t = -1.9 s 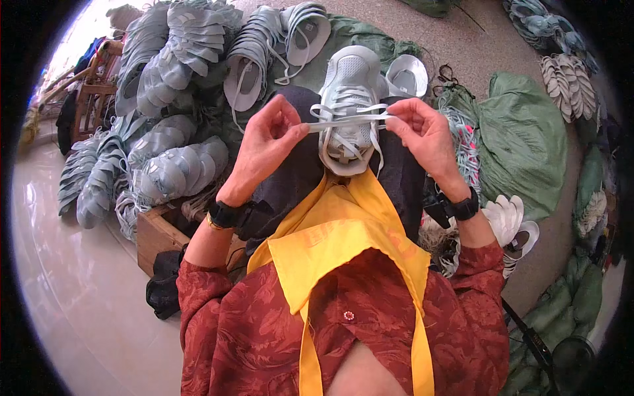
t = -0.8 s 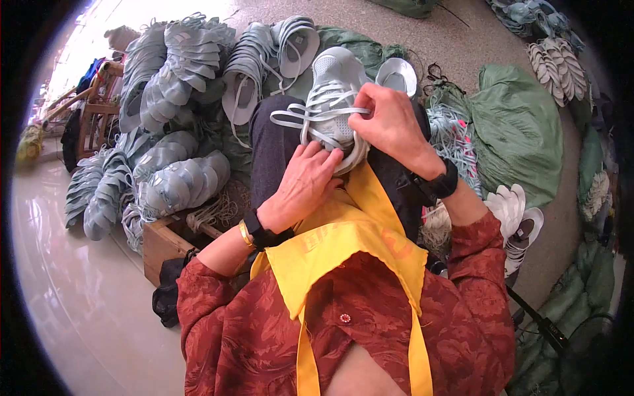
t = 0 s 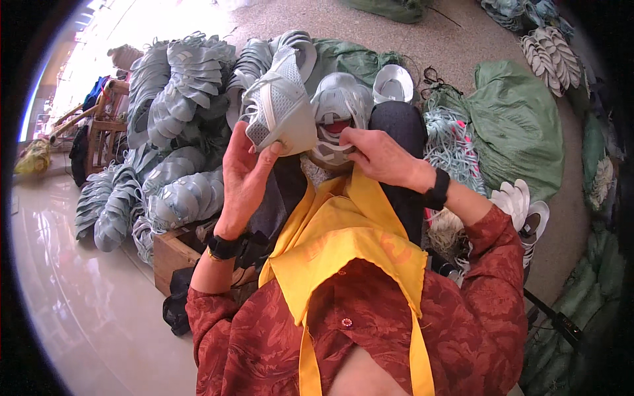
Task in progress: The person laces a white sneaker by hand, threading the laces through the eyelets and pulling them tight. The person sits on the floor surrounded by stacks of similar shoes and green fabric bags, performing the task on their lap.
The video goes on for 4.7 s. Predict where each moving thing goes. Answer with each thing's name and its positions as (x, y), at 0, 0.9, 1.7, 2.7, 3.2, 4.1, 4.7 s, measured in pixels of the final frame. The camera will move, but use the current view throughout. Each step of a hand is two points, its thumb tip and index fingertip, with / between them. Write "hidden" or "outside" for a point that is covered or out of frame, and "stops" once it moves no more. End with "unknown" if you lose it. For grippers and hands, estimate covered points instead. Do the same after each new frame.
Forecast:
laced white sneaker upper: (280, 107) (308, 85) hidden hidden hidden hidden hidden
white mesh sneaker upper: (393, 83) (481, 84) (340, 109) (337, 111) (332, 116) (328, 125) (332, 121)
left hand: (276, 147)/(266, 124) (296, 137)/(290, 116) (316, 150)/(312, 141) (310, 144)/(312, 128) (307, 149)/(311, 128) (300, 156)/(303, 143) (306, 152)/(308, 142)
right hand: (351, 154)/(345, 141) (531, 120)/(520, 112) (368, 154)/(369, 134) (345, 173)/(345, 165) (357, 162)/(354, 153) (426, 132)/(427, 132) (428, 142)/(427, 144)

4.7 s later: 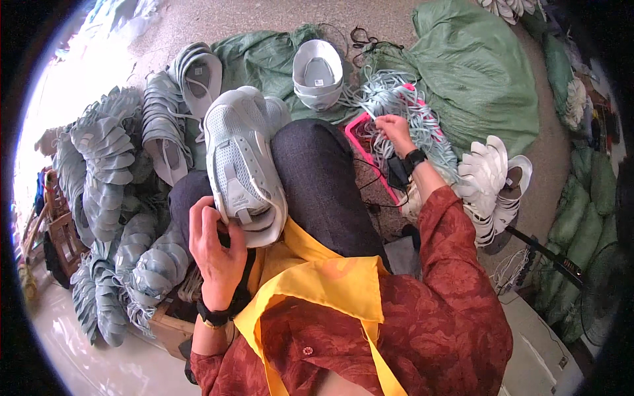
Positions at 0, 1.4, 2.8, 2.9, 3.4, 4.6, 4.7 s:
white mesh sneaker upper: (244, 166) (241, 180) (233, 176) (234, 176) (237, 174) (246, 168) (247, 168)
pale flat shoelace: (373, 116) (334, 180) (260, 194) (261, 195) (258, 172) (243, 142) (244, 141)
left hand: (228, 223)/(223, 215) (244, 245)/(239, 246) (234, 199)/(224, 197) (234, 197)/(224, 196) (226, 165)/(210, 170) (235, 146)/(218, 153) (235, 145)/(218, 153)
right hand: (375, 119)/(375, 120) (429, 125)/(430, 127) (279, 190)/(275, 182) (279, 189)/(275, 181) (263, 169)/(269, 160) (252, 136)/(258, 130) (253, 136)/(257, 131)

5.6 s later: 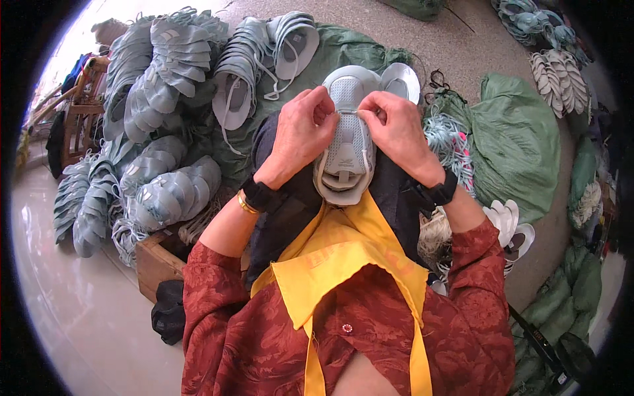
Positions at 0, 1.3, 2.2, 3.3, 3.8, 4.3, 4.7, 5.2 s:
pale flat shoelace: (348, 113) (323, 111) (327, 110) (338, 109) (358, 111) (345, 109) stops
left hand: (336, 114)/(327, 110) (248, 128)/(246, 127) (249, 115)/(243, 111) (112, 154)/(110, 150) (101, 154)/(100, 152) (96, 158)/(96, 160) (83, 158)/(83, 161) (86, 164)/(86, 167)
right hand: (361, 111)/(366, 110) (382, 123)/(382, 115) (374, 108)/(379, 106) (508, 152)/(504, 142) (537, 179)/(538, 170) (532, 199)/(532, 192) (534, 207)/(534, 201) (540, 204)/(539, 205)

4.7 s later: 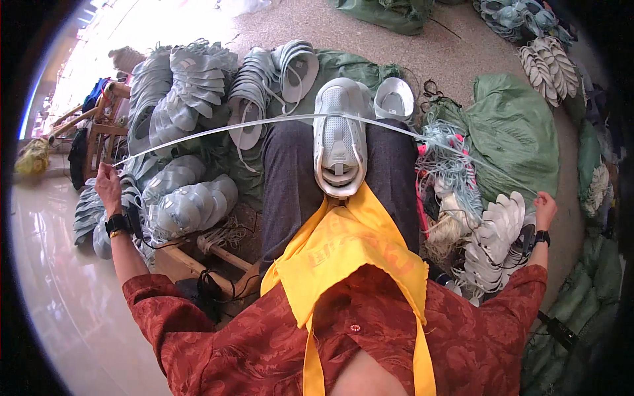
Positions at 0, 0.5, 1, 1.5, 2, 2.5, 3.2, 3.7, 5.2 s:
left hand: (111, 165)/(110, 168) (113, 171)/(112, 174) (141, 167)/(139, 169) (317, 141)/(310, 139) (320, 141)/(314, 140) (318, 120)/(314, 119) (321, 123)/(318, 122) (322, 114)/(319, 114) (328, 118)/(321, 115)
right hand: (540, 196)/(539, 191) (546, 192)/(545, 193) (534, 148)/(530, 147) (355, 146)/(366, 136) (368, 148)/(371, 142) (367, 112)/(361, 107) (365, 118)/(364, 113) (360, 121)/(360, 115) (358, 119)/(363, 119)

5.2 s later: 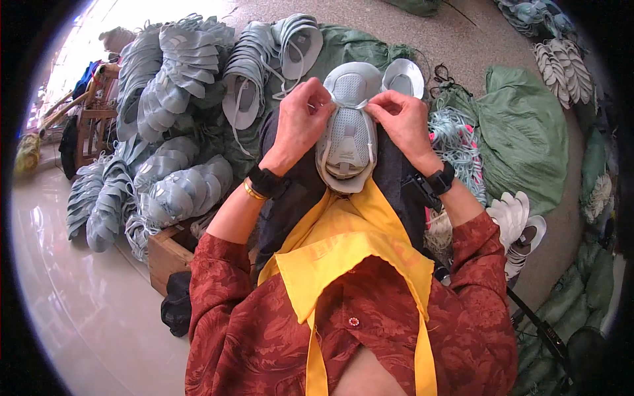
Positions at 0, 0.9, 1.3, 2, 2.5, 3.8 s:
left hand: (333, 103)/(326, 100) (357, 116)/(334, 102) (357, 119)/(332, 105) (360, 118)/(332, 108) (337, 125)/(328, 109) (331, 113)/(327, 105)
right hand: (368, 106)/(373, 106) (373, 118)/(373, 108) (373, 113)/(372, 108) (370, 116)/(370, 112) (369, 116)/(366, 109) (355, 114)/(358, 109)

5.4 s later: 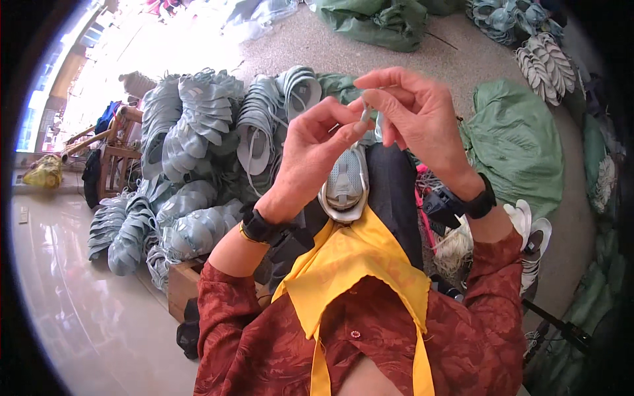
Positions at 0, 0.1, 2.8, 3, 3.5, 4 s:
pale flat shoelace: (366, 116) (363, 113) (380, 133) (336, 152) (328, 153) (347, 153)
left hand: (362, 127)/(360, 131) (360, 121)/(360, 126) (320, 147)/(313, 142) (269, 158)/(265, 153) (228, 173)/(222, 175) (328, 162)/(320, 161)
right hand: (369, 93)/(360, 86) (380, 85)/(365, 79) (547, 113)/(540, 112) (450, 154)/(448, 149) (379, 165)/(379, 159) (395, 159)/(393, 153)

